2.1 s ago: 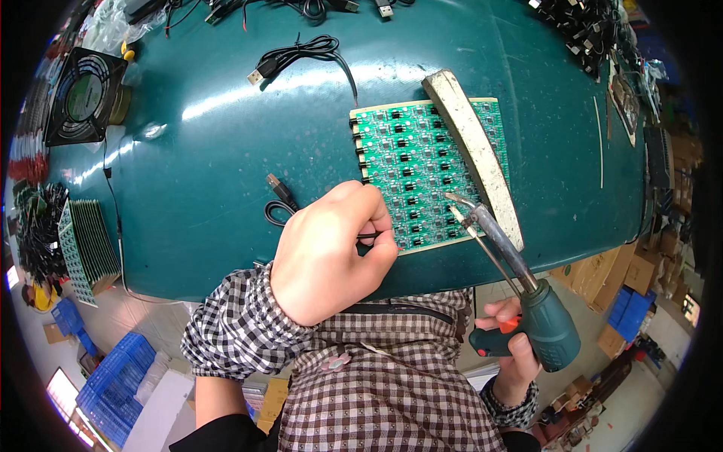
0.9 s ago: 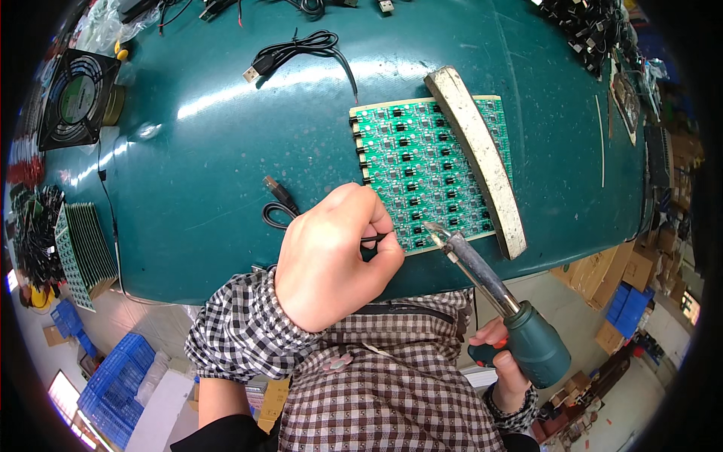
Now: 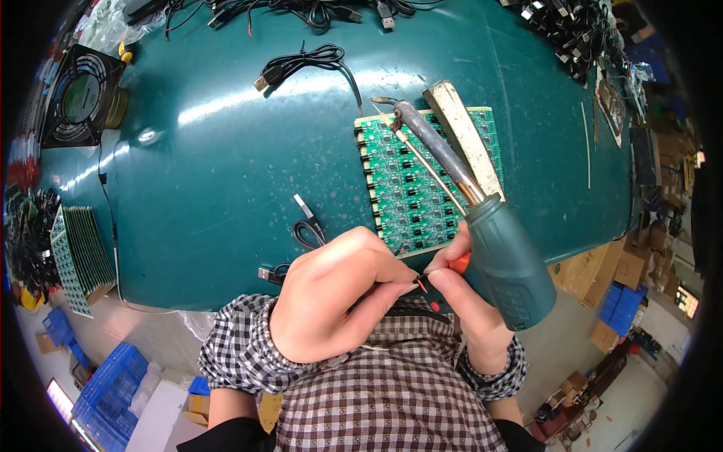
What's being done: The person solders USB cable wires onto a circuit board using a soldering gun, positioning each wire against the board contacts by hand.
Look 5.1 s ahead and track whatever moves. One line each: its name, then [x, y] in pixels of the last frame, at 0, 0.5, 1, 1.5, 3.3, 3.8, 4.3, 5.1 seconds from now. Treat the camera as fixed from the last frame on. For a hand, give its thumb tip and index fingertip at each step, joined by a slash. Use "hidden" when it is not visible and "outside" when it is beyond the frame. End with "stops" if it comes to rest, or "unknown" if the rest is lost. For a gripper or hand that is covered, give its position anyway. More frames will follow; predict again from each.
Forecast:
green soldering gun: [493, 226] [489, 232] [529, 255] [540, 296] [508, 320] stops
black coiled USB cable: [310, 232] [312, 239] [283, 229] [287, 223] stops
left hand: [402, 287]/[405, 280] [401, 294]/[399, 284] [376, 264]/[376, 259] [386, 240]/[383, 240] stops
right hand: [433, 270]/[446, 246] [427, 280]/[444, 257] [466, 297]/[491, 238] [527, 333]/[512, 285] [473, 364]/[493, 311] stops

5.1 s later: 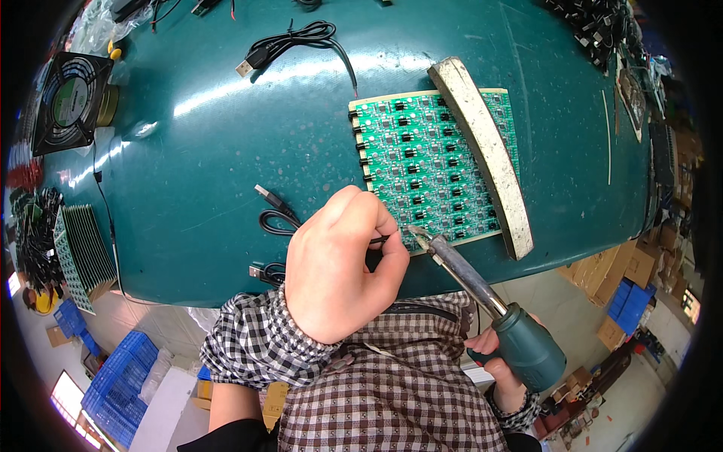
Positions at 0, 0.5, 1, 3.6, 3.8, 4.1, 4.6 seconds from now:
green soldering gun: [515, 325] [514, 325] [520, 325] [506, 330] [507, 330] [513, 333] [583, 273]
right hand: [475, 372]/[500, 314] [474, 372]/[498, 314] [479, 367]/[500, 317] [472, 375]/[494, 316] [470, 373]/[494, 315] [476, 375]/[495, 320] [582, 309]/[557, 259]

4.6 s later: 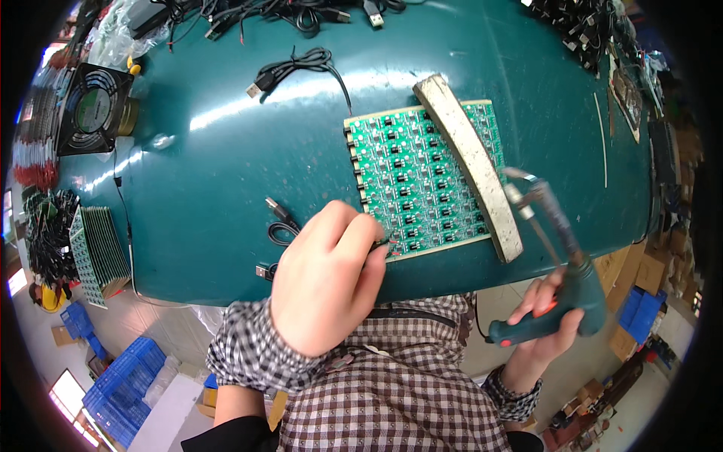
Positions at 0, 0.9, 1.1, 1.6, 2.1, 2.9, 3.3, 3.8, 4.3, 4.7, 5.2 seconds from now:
green soldering gun: [576, 278] [610, 200] [615, 200] [551, 196] [563, 225] [542, 248] [508, 260] [545, 275] [524, 252] [509, 254] [499, 286]
black coiled USB cable: [294, 66] [314, 84] [296, 158] [382, 350] [409, 366] [426, 313] [345, 315] [347, 229] [350, 258] [378, 307] [375, 312]
left hand: [376, 253]/[375, 243] [311, 91]/[305, 80] [276, 82]/[279, 80] [440, 269]/[440, 259] [442, 274]/[453, 278] [447, 303]/[445, 294] [375, 303]/[369, 298] [377, 234]/[369, 224] [391, 255]/[382, 250] [407, 307]/[400, 298] [401, 300]/[399, 291]
right hand: [576, 314]/[551, 265] [619, 216]/[598, 191] [624, 225]/[599, 194] [473, 255]/[501, 201] [481, 264]/[516, 214] [464, 289]/[502, 238] [432, 310]/[461, 256] [493, 309]/[510, 262] [448, 294]/[480, 257] [425, 299]/[446, 272] [421, 305]/[444, 291]

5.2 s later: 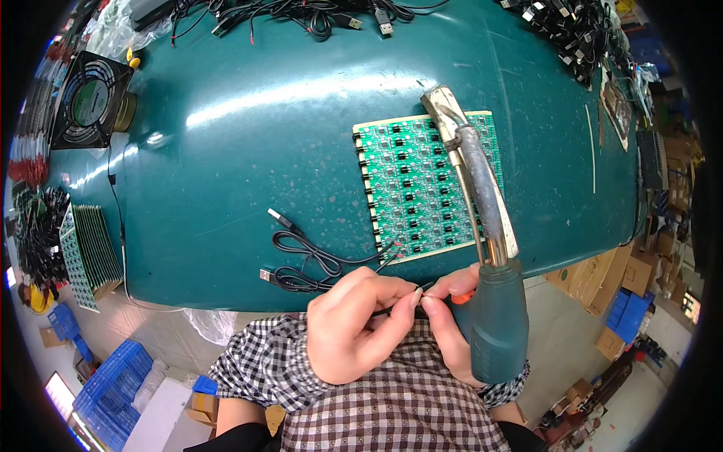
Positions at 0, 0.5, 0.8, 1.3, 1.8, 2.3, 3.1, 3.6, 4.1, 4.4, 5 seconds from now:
green soldering gun: [499, 282] [534, 285] [534, 291] [522, 309] [513, 316] [509, 312] [507, 314] [507, 314] [512, 311] [576, 292] [655, 211]
black coiled USB cable: [385, 310] [358, 245] [362, 241] [366, 235] [367, 235] [366, 235] [367, 235] [367, 235] [363, 233] [361, 232] [346, 226]
left hand: [409, 298]/[407, 289] [388, 234]/[382, 236] [383, 231]/[377, 230] [383, 230]/[374, 225] [384, 231]/[376, 224] [383, 229]/[375, 225] [384, 229]/[376, 225] [384, 229]/[376, 225] [380, 228]/[372, 224] [381, 225]/[373, 220] [364, 223]/[356, 222]
right hand: [424, 303]/[448, 288] [475, 308]/[499, 291] [482, 318]/[503, 298] [479, 347]/[491, 318] [471, 354]/[487, 316] [469, 351]/[486, 313] [463, 352]/[481, 317] [465, 353]/[481, 318] [468, 351]/[485, 314] [563, 319]/[552, 278] [648, 203]/[648, 196]

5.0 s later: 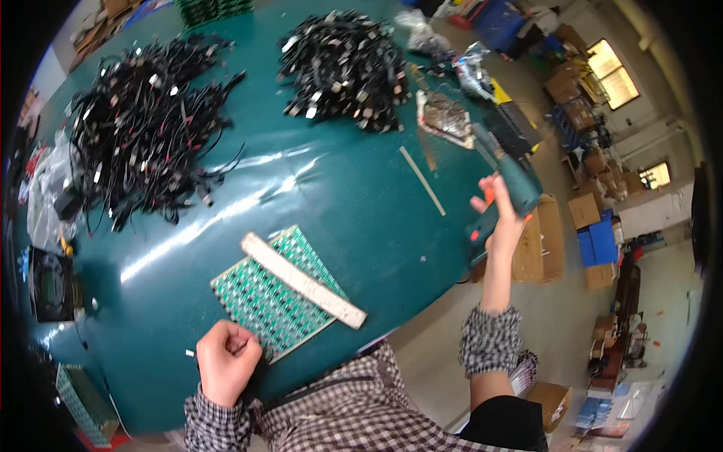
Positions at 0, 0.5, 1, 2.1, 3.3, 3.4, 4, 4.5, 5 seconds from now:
green soldering gun: [511, 181] [419, 314] [403, 340] [389, 355] [380, 360] [380, 360] [386, 360] [392, 355] [401, 352]
black coiled USB cable: [241, 347] [240, 352] [250, 346] [252, 348] [250, 349] [250, 349] [251, 350] [248, 350] [255, 354]
left hand: [251, 341]/[245, 342] [250, 345]/[245, 345] [260, 340]/[254, 339] [260, 338]/[251, 340] [263, 341]/[252, 343] [263, 341]/[252, 343] [262, 338]/[254, 343] [261, 341]/[253, 342] [265, 348]/[257, 345]
right hand: [497, 181]/[498, 174] [415, 338]/[401, 313] [399, 370]/[386, 348] [371, 394]/[377, 375] [364, 396]/[369, 371] [364, 396]/[369, 371] [367, 397]/[371, 377] [374, 393]/[378, 378] [386, 390]/[387, 355]

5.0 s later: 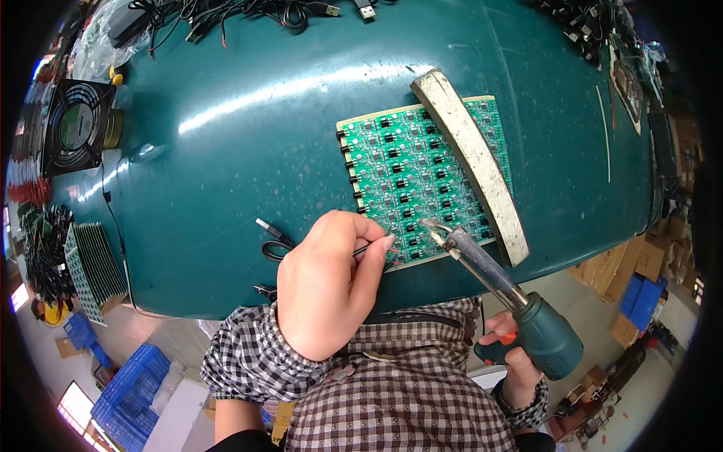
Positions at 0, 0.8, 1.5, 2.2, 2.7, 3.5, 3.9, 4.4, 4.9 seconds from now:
green soldering gun: [533, 316] [526, 322] [520, 323] [517, 323] [517, 324] [521, 323] [543, 313] [618, 226] [611, 206]
black coiled USB cable: [363, 250] [364, 250] [365, 250] [365, 247] [366, 248] [365, 246] [362, 250] [352, 246] [334, 248]
left hand: [381, 245]/[371, 238] [383, 240]/[371, 237] [384, 241]/[374, 236] [386, 243]/[371, 237] [386, 245]/[373, 238] [386, 243]/[371, 238] [382, 243]/[372, 240] [371, 240]/[361, 235] [365, 236]/[357, 230]
right hand: [501, 357]/[509, 309] [489, 362]/[503, 318] [481, 362]/[489, 339] [476, 360]/[484, 344] [477, 362]/[483, 343] [481, 368]/[487, 339] [520, 354]/[510, 311] [627, 237]/[604, 219] [617, 216]/[596, 193]

